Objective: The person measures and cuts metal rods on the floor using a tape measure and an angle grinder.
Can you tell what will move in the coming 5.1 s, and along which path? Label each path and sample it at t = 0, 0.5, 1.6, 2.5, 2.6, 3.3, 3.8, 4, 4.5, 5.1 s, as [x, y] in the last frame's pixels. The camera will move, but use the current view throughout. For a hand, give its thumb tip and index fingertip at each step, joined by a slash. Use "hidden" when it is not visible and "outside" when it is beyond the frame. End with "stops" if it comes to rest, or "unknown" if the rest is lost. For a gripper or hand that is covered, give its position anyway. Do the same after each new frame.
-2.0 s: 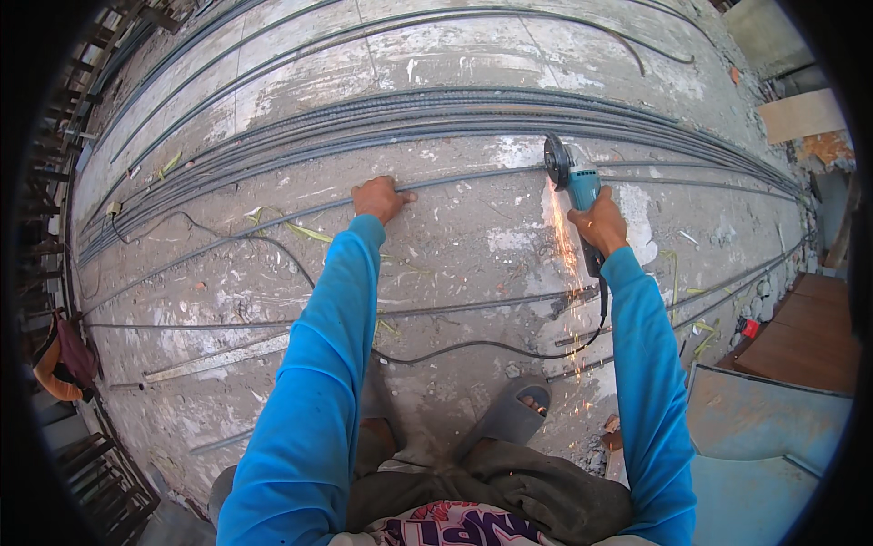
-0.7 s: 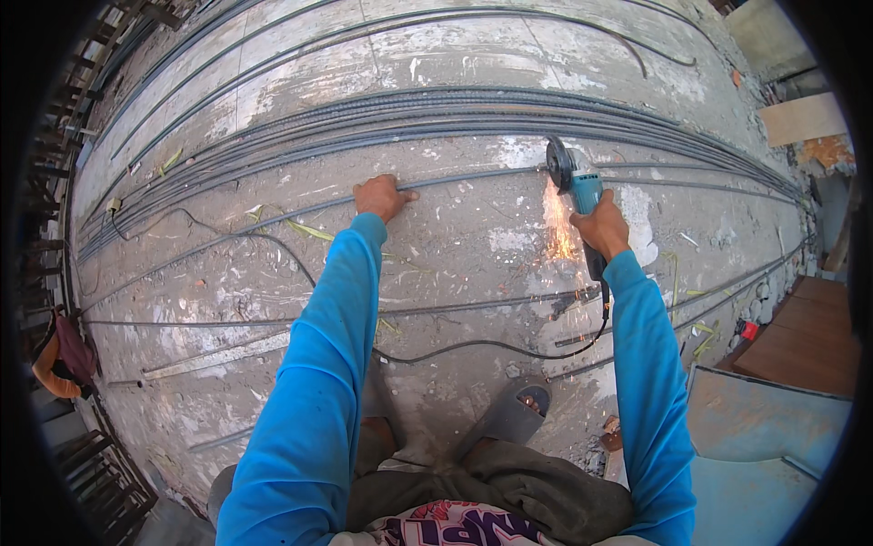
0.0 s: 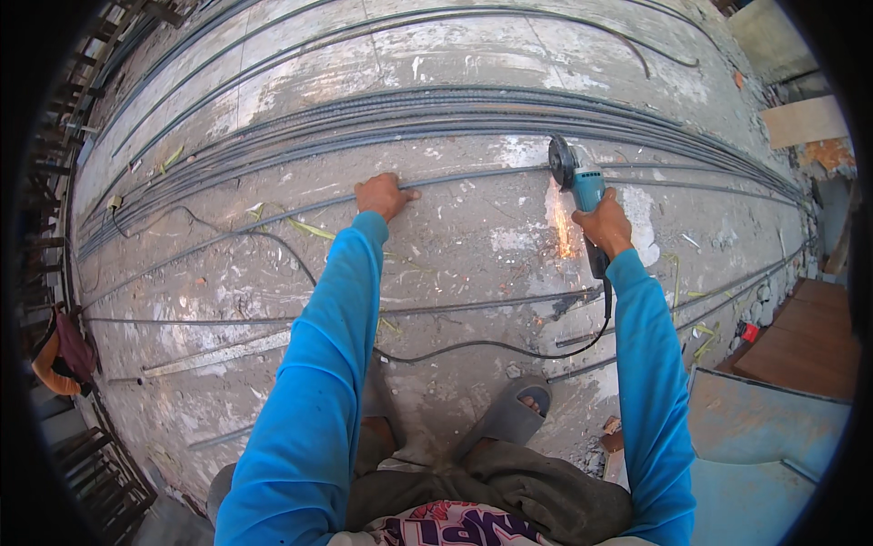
teal angle grinder: [587, 195] [586, 193] [587, 193] [587, 195] [588, 197] [589, 203] [635, 237] [644, 274] [649, 345] [623, 396]
straight steel rod: [322, 205] [324, 204] [320, 204] [319, 204] [320, 204] [320, 205] [343, 210] [364, 217] [471, 249] [504, 244]
left hand: [421, 196]/[397, 191] [420, 196]/[396, 192] [420, 197]/[397, 193] [420, 196]/[397, 192] [419, 196]/[397, 193] [420, 196]/[396, 191] [415, 196]/[390, 191] [417, 194]/[392, 187] [410, 192]/[378, 180] [396, 169]/[371, 166]
right hand: [580, 214]/[608, 198] [579, 211]/[607, 195] [578, 213]/[608, 196] [579, 214]/[608, 198] [579, 217]/[608, 200] [582, 221]/[608, 204] [621, 246]/[654, 232] [630, 283]/[661, 270] [636, 348]/[655, 342] [616, 395]/[615, 391]

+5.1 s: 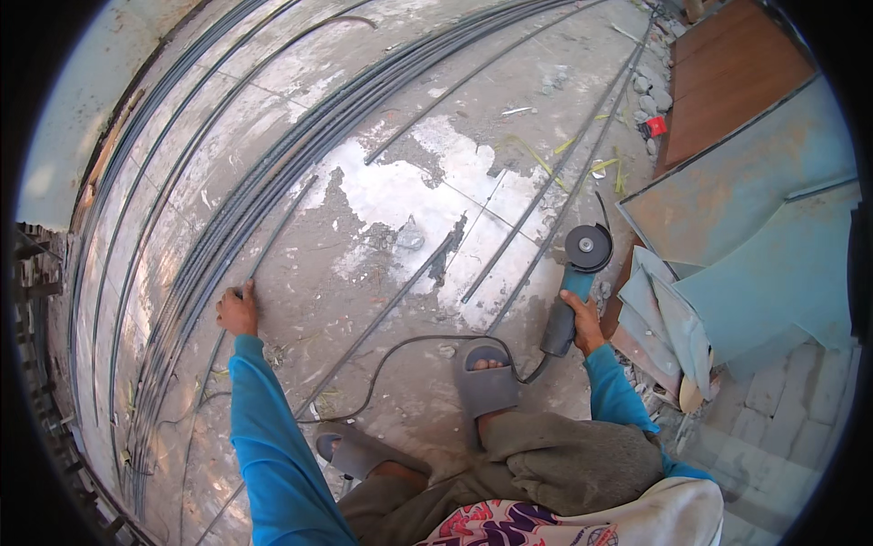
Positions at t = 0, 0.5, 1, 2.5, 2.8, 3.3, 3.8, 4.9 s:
long steel rod with curved end: [562, 164] [562, 164] [562, 164] [562, 164] [562, 164] [562, 164] [562, 164] [585, 166]
straight steel rod: [226, 325] [247, 290] stops
left hand: [253, 281]/[240, 292] [248, 291]/[234, 288] [291, 301]/[284, 299] [314, 289]/[309, 288] [334, 277]/[328, 274] [463, 307]/[460, 299] [456, 325]/[452, 318] [433, 305]/[430, 299]
right hand: [566, 292]/[567, 289] [572, 296]/[571, 292] [562, 308]/[561, 304] [557, 298]/[564, 290] [514, 292]/[513, 282] [487, 304]/[506, 294] [498, 291]/[513, 290] [501, 282]/[514, 273]

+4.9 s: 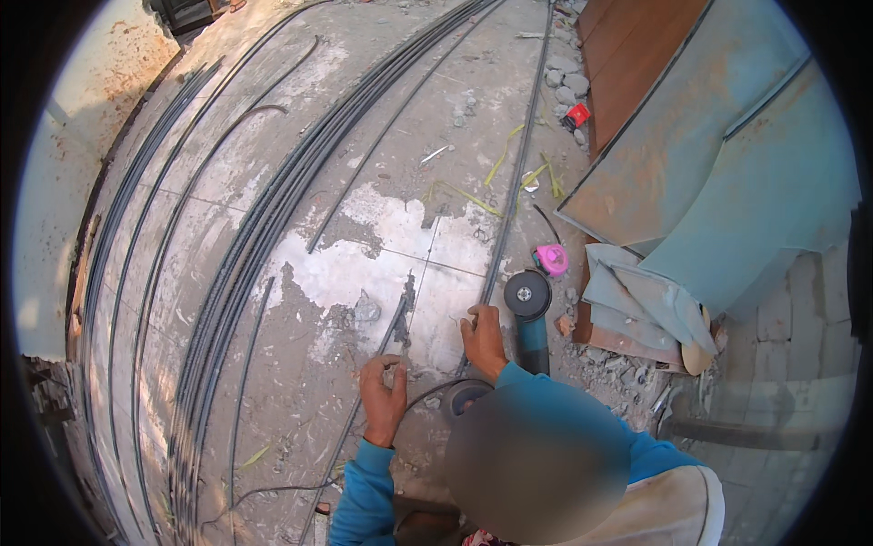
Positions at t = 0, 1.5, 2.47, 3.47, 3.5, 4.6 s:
long steel rod with curved end: [516, 184] [516, 163] [507, 168] [465, 234] [466, 236] [463, 218]
left hand: [403, 368]/[399, 363] [438, 359]/[429, 347] [482, 303]/[465, 309] [380, 316]/[363, 307] [367, 306]/[350, 297] [277, 247]/[271, 247]
right hand: [466, 324]/[476, 311] [474, 305]/[476, 312] [506, 172]/[491, 176] [442, 251]/[443, 263] [444, 251]/[445, 263] [436, 255]/[433, 271]

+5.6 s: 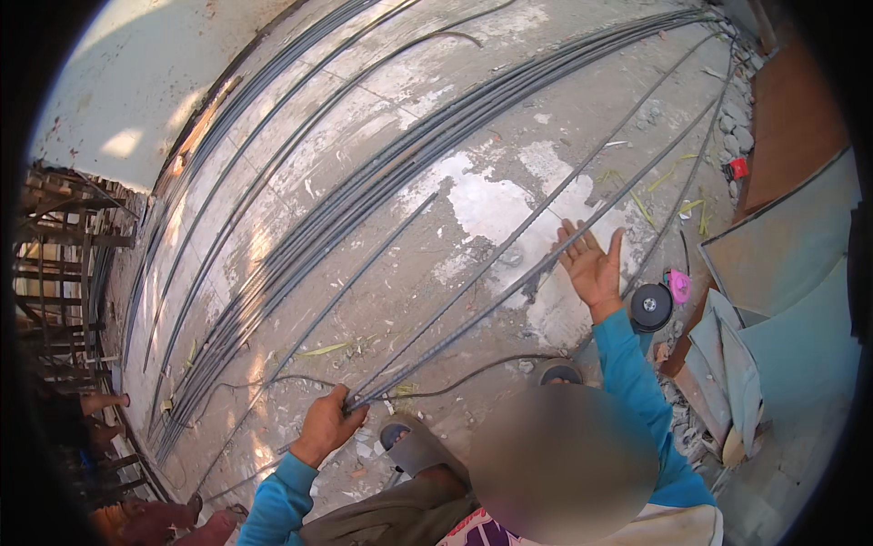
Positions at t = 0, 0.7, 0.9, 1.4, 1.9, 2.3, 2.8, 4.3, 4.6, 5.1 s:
long steel rod with curved end: [580, 232] [468, 339] [489, 311] [459, 318] [459, 309] [450, 289] [594, 237] [606, 252] [579, 284] [482, 324]
long steel rod with curved end: [552, 198] [490, 264] [508, 235] [479, 241] [449, 256] [460, 239] [489, 170] [323, 327] stops
left hand: [370, 406]/[352, 399] [300, 425]/[289, 420] [287, 446]/[279, 440] [264, 432]/[256, 427] [355, 380]/[326, 347] [270, 388]/[266, 383] [267, 433]/[226, 390] [409, 394]/[394, 373] [412, 401]/[396, 381] [414, 368]/[400, 358]
right hand: [623, 231]/[577, 224] [632, 205]/[614, 200] [590, 224]/[568, 234] [581, 224]/[565, 239] [582, 218]/[570, 231] [502, 262]/[498, 294] [630, 251]/[604, 253] [627, 223]/[604, 228] [600, 232]/[580, 238] [485, 303]/[465, 315]

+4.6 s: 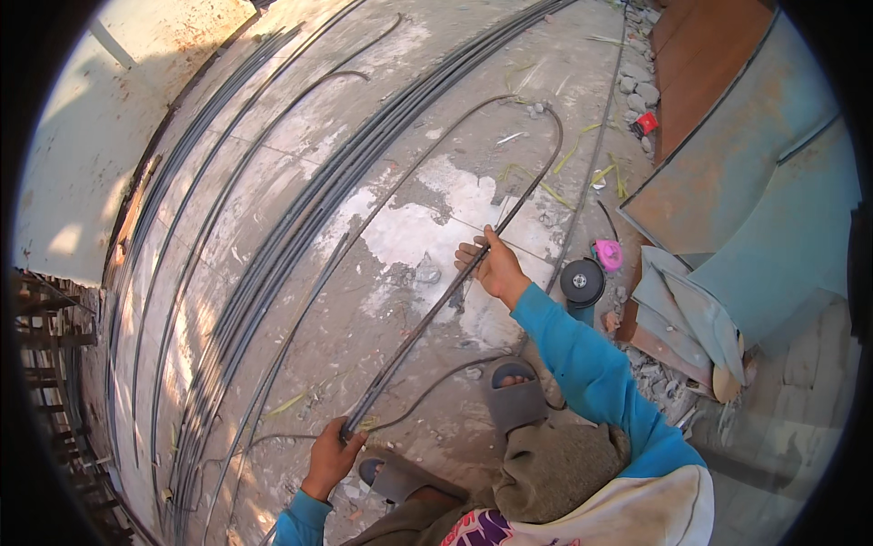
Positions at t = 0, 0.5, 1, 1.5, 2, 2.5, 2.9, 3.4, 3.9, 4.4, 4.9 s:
pink and teal tape measure: [607, 254] [607, 254] [607, 254] [607, 254] [607, 254] [615, 236] [563, 235] [356, 433] [394, 463] [441, 399] [403, 426]
long steel rod with curved end: [457, 284] [345, 351] [345, 454] [335, 471] [269, 537] stops
left hand: [367, 436]/[349, 423] [349, 406]/[339, 400] [308, 482]/[316, 498] [317, 488]/[316, 497] [284, 487]/[284, 490] [335, 464]/[330, 461] [344, 426]/[335, 409] [360, 410]/[356, 403] [311, 438]/[315, 434] [228, 523]/[235, 520] [286, 506]/[288, 496]
right hand: [492, 224]/[477, 236] [385, 329]/[378, 344] [487, 330]/[484, 339] [460, 362]/[461, 362] [621, 239]/[622, 229] [620, 239]/[620, 218] [572, 238]/[569, 202] [407, 421]/[362, 391] [412, 425]/[422, 423] [480, 345]/[490, 342] [372, 428]/[386, 421]

